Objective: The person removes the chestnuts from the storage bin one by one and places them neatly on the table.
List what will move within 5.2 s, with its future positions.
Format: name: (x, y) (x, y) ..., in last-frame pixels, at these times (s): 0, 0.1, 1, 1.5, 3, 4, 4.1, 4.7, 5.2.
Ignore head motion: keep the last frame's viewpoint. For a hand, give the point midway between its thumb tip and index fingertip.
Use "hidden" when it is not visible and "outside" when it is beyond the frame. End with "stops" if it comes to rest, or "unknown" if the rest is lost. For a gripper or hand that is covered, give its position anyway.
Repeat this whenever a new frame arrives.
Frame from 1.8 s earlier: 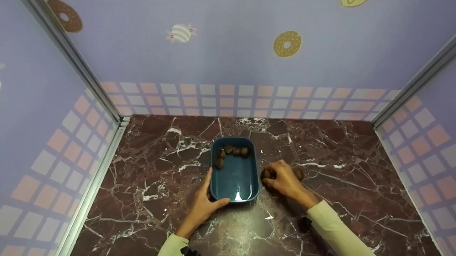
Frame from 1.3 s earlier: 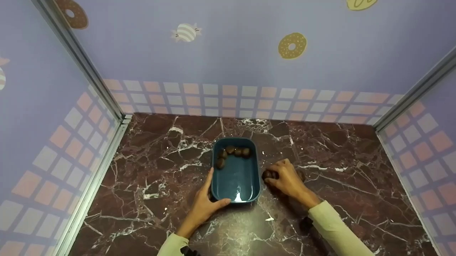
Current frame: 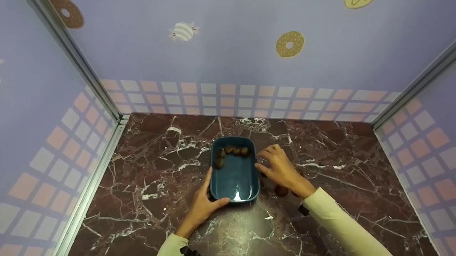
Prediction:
brown chestnut: (244, 151) (244, 151) (244, 151) (242, 152) (255, 163) (292, 161) (296, 163) (310, 171) (306, 174)
right hand: (253, 158) (251, 158) (239, 155) (239, 153) (252, 161) (290, 159) (294, 159) (307, 169) (301, 171)

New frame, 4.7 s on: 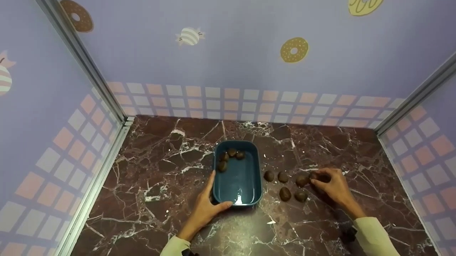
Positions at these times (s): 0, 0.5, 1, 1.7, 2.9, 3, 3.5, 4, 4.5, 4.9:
brown chestnut: (313, 176) (309, 179) (318, 182) hidden (318, 185) stops
right hand: (310, 174) (304, 176) (314, 179) (297, 170) (257, 168) (254, 168) (240, 167) (232, 165) (226, 165) (223, 164)

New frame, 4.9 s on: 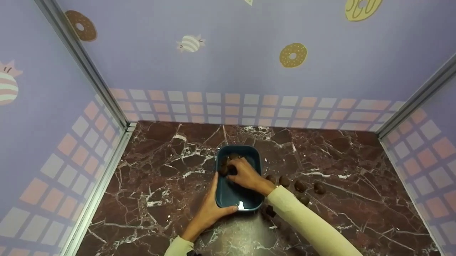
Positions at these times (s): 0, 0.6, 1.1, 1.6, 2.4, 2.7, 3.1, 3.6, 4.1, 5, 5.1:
brown chestnut: (224, 171) (224, 177) (237, 174) (261, 168) (287, 164) (290, 164) (286, 168) stops
right hand: (224, 169) (222, 175) (233, 171) (257, 166) (284, 163) (286, 162) (284, 165) (281, 163) (265, 163) (243, 162) (241, 162)

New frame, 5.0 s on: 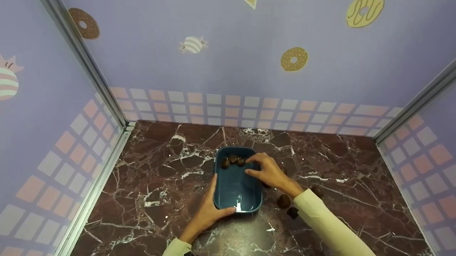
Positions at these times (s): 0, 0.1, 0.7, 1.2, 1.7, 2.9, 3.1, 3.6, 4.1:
brown chestnut: (225, 164) (225, 164) (225, 164) (224, 164) (223, 170) (236, 185) (241, 182) (250, 180) (259, 179)
right hand: (242, 164) (240, 164) (230, 164) (224, 164) (223, 170) (232, 183) (237, 180) (246, 178) (254, 176)

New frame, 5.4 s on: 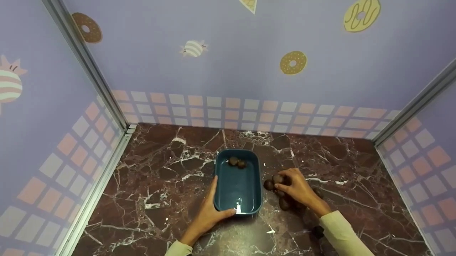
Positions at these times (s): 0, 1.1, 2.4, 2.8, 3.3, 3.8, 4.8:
brown chestnut: (278, 178) (295, 175) hidden hidden (293, 178) stops
brown chestnut: (242, 164) (242, 164) (242, 164) (242, 164) (242, 164) (242, 164) (238, 173)
right hand: (274, 177) (289, 172) (265, 171) (256, 170) (247, 170) (240, 168) (236, 171)

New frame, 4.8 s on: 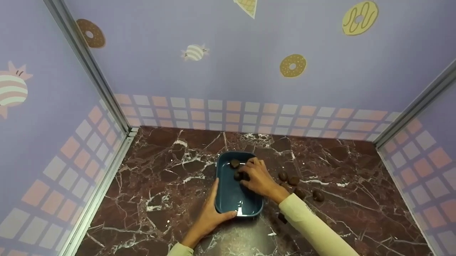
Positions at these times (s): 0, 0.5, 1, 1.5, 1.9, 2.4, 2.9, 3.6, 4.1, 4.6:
brown chestnut: (239, 176) (236, 180) (236, 182) (236, 184) (236, 184) (236, 183) (244, 191) (274, 201) (284, 217) (287, 219)
right hand: (237, 173) (235, 177) (234, 179) (234, 180) (234, 180) (233, 180) (241, 188) (271, 199) (283, 214) (285, 217)

